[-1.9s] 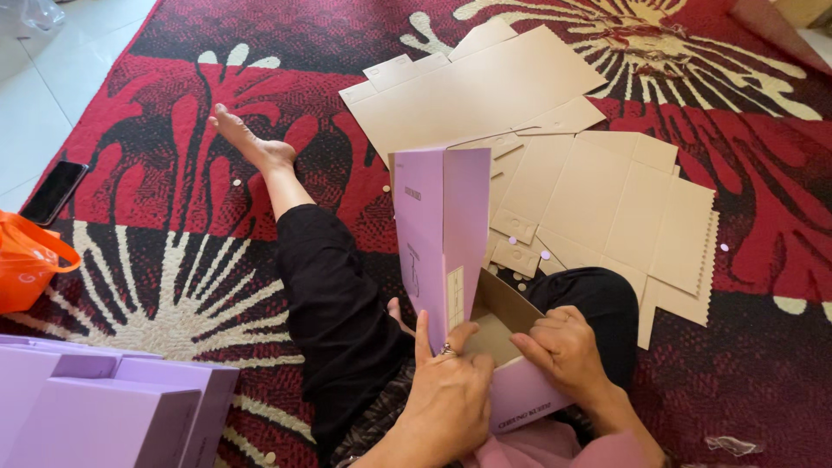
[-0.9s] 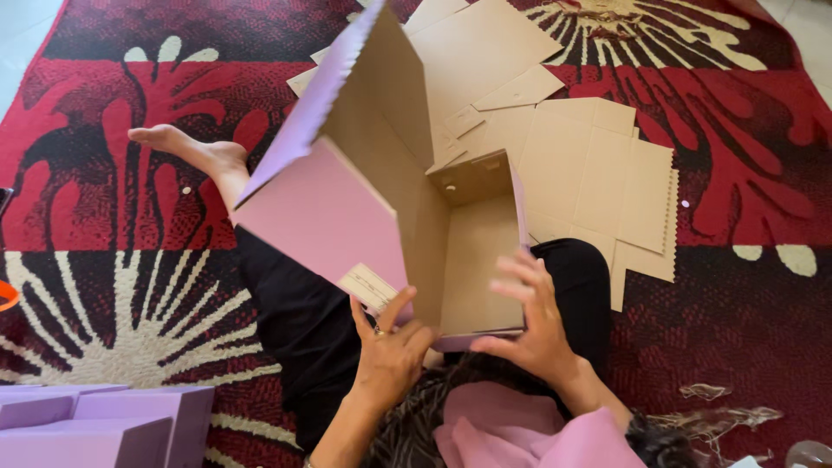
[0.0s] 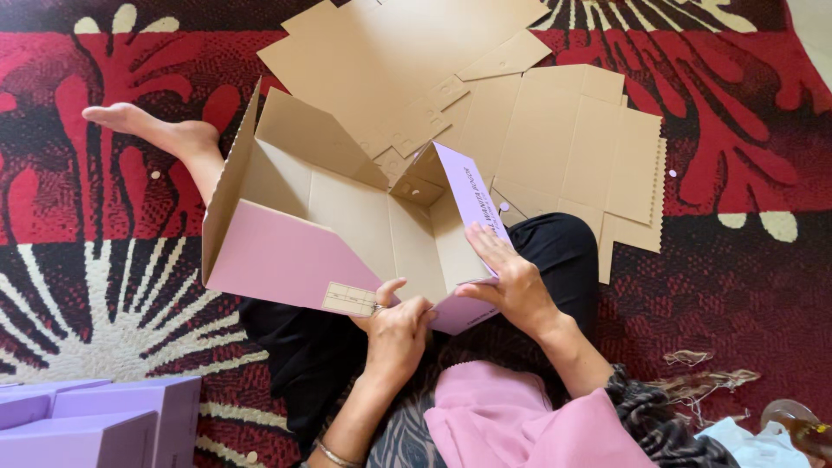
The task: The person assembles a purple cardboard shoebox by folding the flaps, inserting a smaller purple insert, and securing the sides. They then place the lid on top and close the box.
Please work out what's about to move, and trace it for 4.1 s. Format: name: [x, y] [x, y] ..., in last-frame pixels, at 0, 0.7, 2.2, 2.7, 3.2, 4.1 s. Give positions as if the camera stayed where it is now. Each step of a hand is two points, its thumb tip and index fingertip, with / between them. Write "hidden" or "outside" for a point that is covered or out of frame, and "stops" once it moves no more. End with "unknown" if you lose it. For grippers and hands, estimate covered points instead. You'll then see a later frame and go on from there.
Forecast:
purple cardboard shoebox: [370, 234] [395, 229] [429, 244] [424, 246] [428, 240] [423, 234]
left hand: [437, 312]/[431, 311] [442, 281]/[436, 282] [471, 350]/[467, 345] [473, 334]/[473, 329] [479, 339]/[488, 319] [468, 297]/[481, 284]
right hand: [460, 293]/[472, 228] [467, 290]/[453, 249] [484, 363]/[485, 358] [485, 361]/[484, 350] [489, 350]/[487, 343] [505, 316]/[491, 306]

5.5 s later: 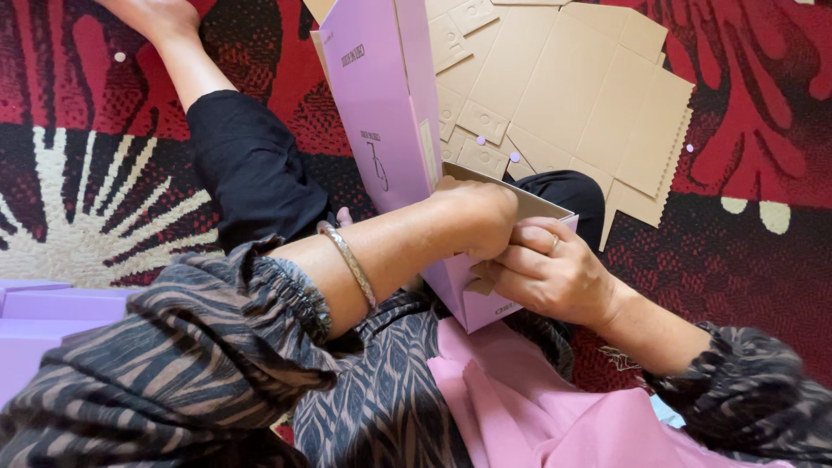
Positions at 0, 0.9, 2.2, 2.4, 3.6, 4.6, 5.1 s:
left hand: [470, 254]/[484, 243] [464, 237]/[472, 226] [468, 236]/[477, 220] [467, 241]/[477, 227] [474, 263]/[494, 196] [471, 275]/[463, 247] [474, 267]/[463, 236]
right hand: [487, 282]/[492, 280] [488, 272]/[492, 261] [505, 266]/[491, 252] [503, 272]/[489, 256] [491, 271]/[477, 253] [494, 265]/[487, 257] [494, 261]/[487, 251]

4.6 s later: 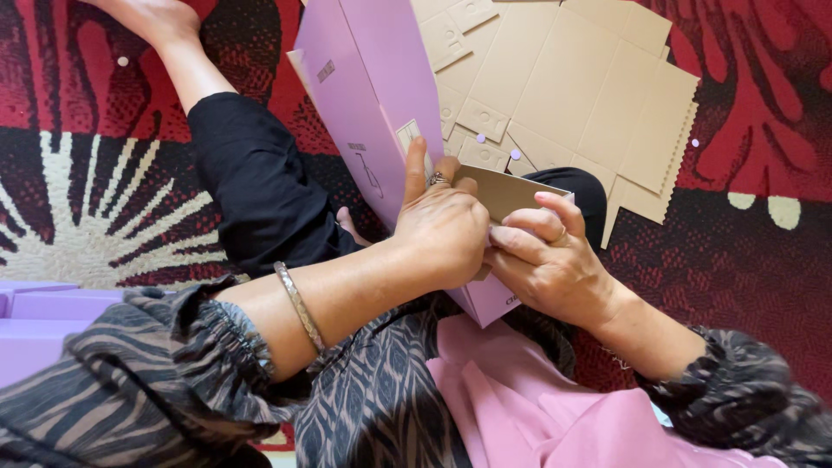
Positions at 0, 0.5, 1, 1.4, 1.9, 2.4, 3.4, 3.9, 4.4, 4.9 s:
purple cardboard shoebox: [422, 169] [420, 169] [425, 171] [426, 172] [433, 174] [431, 173] [429, 172] [428, 169] [429, 184] [449, 186]
left hand: [470, 274]/[462, 246] [473, 265]/[462, 235] [480, 284]/[464, 236] [490, 278]/[471, 233] [492, 262]/[475, 235] [487, 279]/[472, 244] [488, 283]/[474, 236] [477, 272]/[470, 263] [481, 273]/[480, 268] [491, 307]/[493, 287]
right hand: [493, 264]/[486, 256] [493, 260]/[486, 250] [500, 266]/[489, 256] [505, 270]/[496, 259] [507, 280]/[503, 267] [506, 277]/[498, 266] [511, 279]/[499, 262] [502, 273]/[498, 267] [513, 236]/[506, 234] [483, 284]/[476, 285]

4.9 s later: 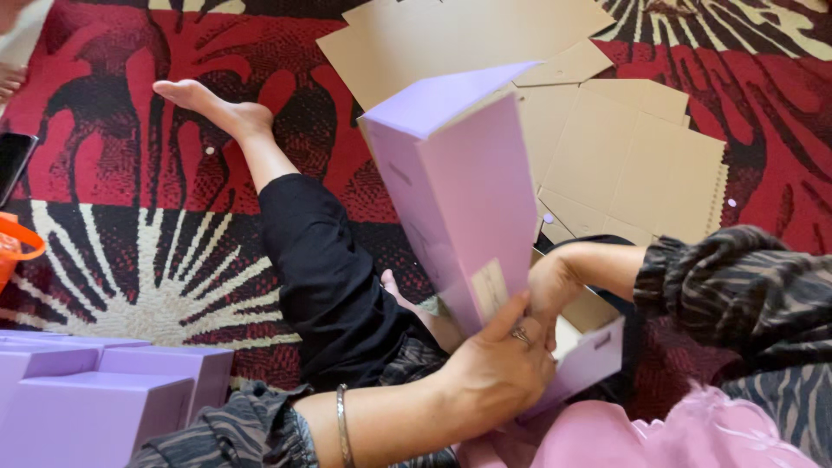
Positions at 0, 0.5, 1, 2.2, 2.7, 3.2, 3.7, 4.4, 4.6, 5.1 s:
purple cardboard shoebox: [487, 254] [522, 239] [498, 266] [571, 256] [554, 256] [575, 249] [565, 251] [546, 246] [510, 236] [431, 216]
left hand: [536, 374]/[536, 353] [535, 399]/[534, 382] [537, 381]/[542, 366] [537, 395]/[558, 366] [548, 386]/[552, 371] [507, 373]/[499, 372] [533, 377]/[523, 378] [518, 375]/[531, 369] [505, 340]/[514, 331] [498, 266]/[494, 265]
right hand: [525, 350]/[517, 351] [537, 380]/[513, 373] [542, 395]/[507, 375] [558, 371]/[553, 370] [546, 398]/[525, 395] [519, 374]/[501, 362] [539, 387]/[515, 365] [543, 384]/[513, 365] [541, 318]/[528, 303] [524, 291]/[540, 267]

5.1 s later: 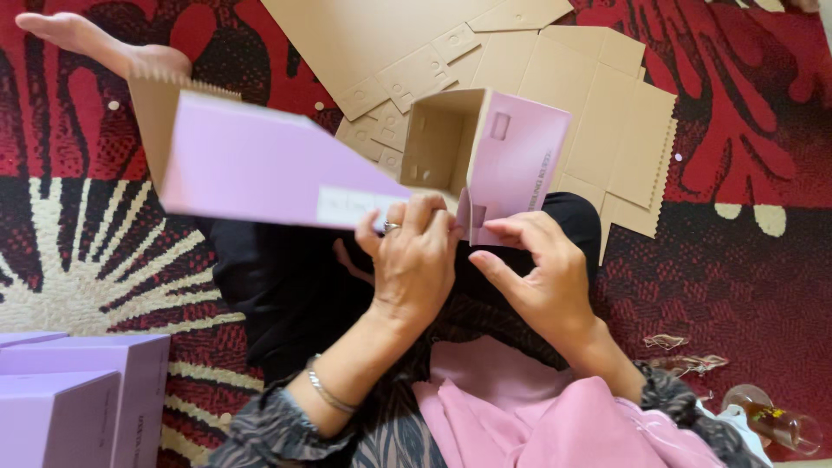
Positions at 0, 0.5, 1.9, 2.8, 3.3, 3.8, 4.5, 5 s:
purple cardboard shoebox: [377, 175] [400, 207] [409, 219] [399, 137] [392, 183] [385, 169] [412, 178] [410, 180]
left hand: [451, 228]/[447, 227] [492, 242]/[486, 238] [497, 233]/[497, 223] [429, 236]/[441, 228] [377, 277]/[383, 274] [392, 281]/[398, 277] [395, 304]/[400, 300] [404, 310]/[405, 307]
right hand: [477, 254]/[494, 227] [518, 243]/[520, 234] [512, 236]/[518, 236] [536, 243]/[562, 205] [463, 305]/[476, 237] [424, 318]/[420, 254] [430, 318]/[427, 308] [429, 313]/[424, 306]

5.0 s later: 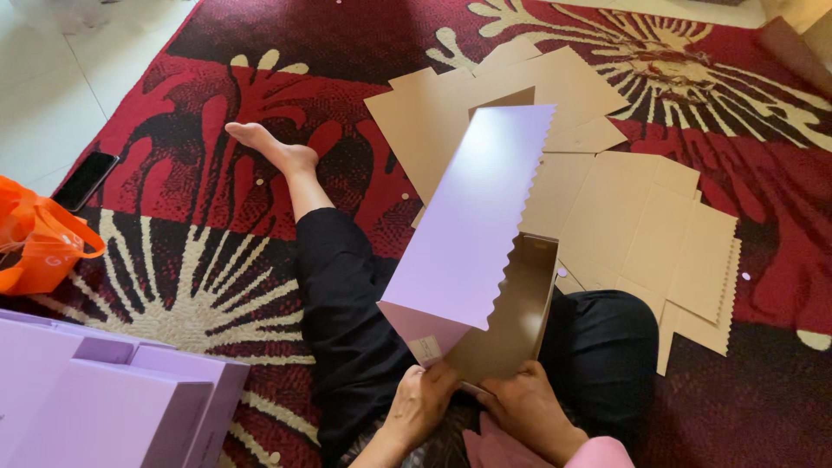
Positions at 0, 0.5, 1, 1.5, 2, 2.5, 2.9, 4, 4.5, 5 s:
purple cardboard shoebox: [474, 266] [477, 266] [468, 261] [518, 272] [514, 292] [507, 290] [495, 314] [515, 289] [516, 269] [499, 265]
left hand: [454, 389]/[456, 386] [452, 387]/[453, 386] [427, 340]/[421, 344] [408, 316]/[400, 326] [345, 302]/[359, 308] [341, 266]/[390, 255] [400, 288]/[400, 286] [395, 286]/[382, 226] [358, 271]/[377, 247] [385, 281]/[385, 285]
right hand: [479, 396]/[475, 388] [476, 400]/[470, 384] [585, 232]/[590, 228] [645, 244]/[620, 245] [641, 288]/[622, 276] [653, 306]/[614, 268] [594, 306]/[591, 299] [611, 304]/[683, 231] [639, 304]/[653, 254] [623, 279]/[625, 275]

